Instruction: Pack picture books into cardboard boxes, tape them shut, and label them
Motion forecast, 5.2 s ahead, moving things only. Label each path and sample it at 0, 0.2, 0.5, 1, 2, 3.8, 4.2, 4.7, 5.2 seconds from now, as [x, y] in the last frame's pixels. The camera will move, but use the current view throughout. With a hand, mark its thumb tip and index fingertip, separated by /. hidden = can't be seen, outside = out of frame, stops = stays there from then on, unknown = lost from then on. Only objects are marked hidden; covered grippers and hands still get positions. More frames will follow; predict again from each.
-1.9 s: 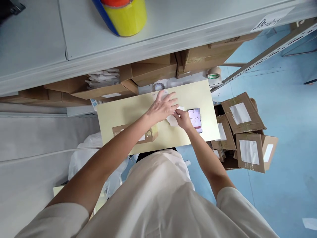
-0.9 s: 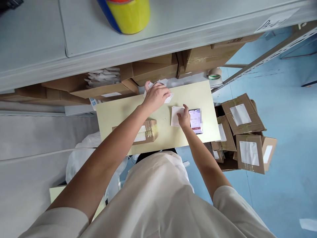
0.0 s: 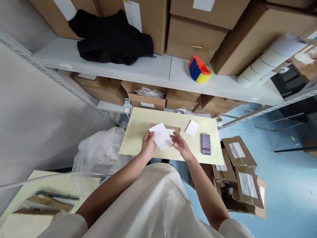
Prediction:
white shipping label: [161, 136] [155, 138] [147, 142] [142, 153] [139, 163] [185, 125] [168, 123] [167, 142] [165, 133]
left hand: [156, 131]/[155, 131] [145, 136]/[144, 135] [142, 145]/[142, 144] [142, 154]/[145, 151] [142, 152]/[145, 154] [151, 100]/[147, 91] [166, 132]/[165, 135] [157, 143]/[155, 146] [155, 133]/[152, 127]
right hand: [173, 141]/[174, 132] [164, 144]/[165, 138] [152, 149]/[151, 142] [146, 153]/[143, 150] [143, 156]/[143, 152] [192, 133]/[191, 134] [168, 141]/[166, 139] [178, 139]/[177, 143] [173, 133]/[176, 129]

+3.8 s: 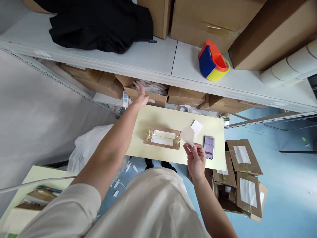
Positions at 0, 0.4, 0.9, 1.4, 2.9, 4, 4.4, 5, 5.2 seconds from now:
white shipping label: [188, 135] [166, 136] [165, 155] [164, 139] [163, 138] [277, 201] [314, 227] hidden hidden
small taped cardboard box: [162, 138] [162, 138] [162, 138] [164, 138] [163, 139] [277, 201] [314, 227] hidden hidden
left hand: [150, 98]/[146, 88] [164, 146]/[163, 147] [153, 153]/[152, 156] [154, 137]/[151, 130] [149, 138]/[149, 133] [257, 183]/[253, 171] [254, 188]/[252, 175] [154, 170]/[154, 165] [115, 188]/[119, 182]
right hand: [195, 147]/[194, 147] [165, 156]/[164, 153] [178, 151]/[177, 154] [174, 139]/[178, 134] [180, 144]/[180, 139] [279, 225]/[287, 224] unknown

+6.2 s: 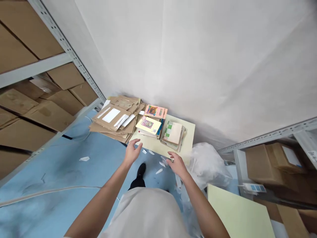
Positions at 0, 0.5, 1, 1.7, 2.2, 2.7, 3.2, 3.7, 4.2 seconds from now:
pink picture book with yellow back: [149, 125] [149, 125] [146, 127] [183, 160] outside outside outside outside outside
left hand: [142, 143]/[141, 140] [140, 127]/[140, 124] [137, 130]/[137, 124] [171, 168]/[174, 167] outside outside outside outside outside
right hand: [168, 159]/[167, 152] [156, 137]/[153, 130] [154, 135]/[151, 131] [183, 178]/[183, 176] outside outside outside outside outside

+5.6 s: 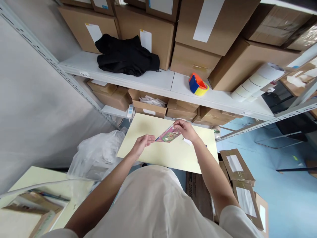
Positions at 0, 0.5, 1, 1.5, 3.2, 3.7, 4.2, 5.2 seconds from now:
pink picture book with yellow back: [169, 134] [166, 140] [155, 136] [145, 131] [141, 123] stops
orange and blue tape dispenser: [198, 85] [198, 85] [198, 85] [198, 85] [198, 85] [197, 84] [203, 91] [180, 148]
left hand: [152, 136]/[155, 138] [157, 140]/[157, 141] [146, 136]/[147, 137] [137, 139]/[138, 135] [190, 95]/[189, 91] [198, 87]/[194, 83] [201, 103]/[193, 95] [178, 157]/[175, 151]
right hand: [174, 126]/[174, 127] [168, 128]/[168, 128] [159, 144]/[159, 142] [148, 137]/[151, 135] unknown

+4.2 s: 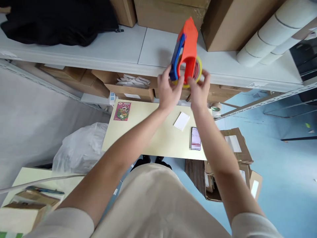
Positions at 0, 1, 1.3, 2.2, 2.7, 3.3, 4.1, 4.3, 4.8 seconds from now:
orange and blue tape dispenser: [186, 56] [169, 136] stops
left hand: [182, 79]/[172, 66] [166, 146]/[163, 139] [157, 151]/[154, 145] [81, 202]/[84, 196] [72, 195]/[75, 189] [98, 162]/[100, 158] [91, 162]/[89, 161] [82, 165]/[82, 165] [88, 170]/[88, 171]

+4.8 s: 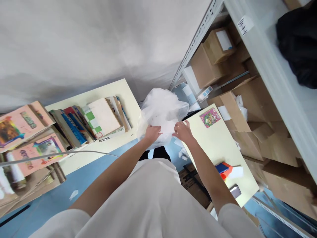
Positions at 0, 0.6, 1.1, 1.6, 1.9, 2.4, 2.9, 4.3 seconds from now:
pink picture book with yellow back: [210, 118] [210, 118] [210, 118] [210, 118] [210, 118] [210, 118] [210, 118] [215, 135]
white foam wrapping sheet: [167, 127] [163, 109] [194, 114] [242, 138] [246, 150] [217, 147] [198, 143] [190, 138]
left hand: [162, 133]/[160, 133] [162, 134]/[161, 123] [186, 106]/[183, 95] [219, 105]/[215, 107] [226, 117]/[222, 118] [213, 126]/[210, 125] [197, 127]/[195, 120] [209, 135]/[209, 133]
right hand: [172, 132]/[175, 132] [174, 99]/[172, 98] [232, 114]/[219, 105] unknown

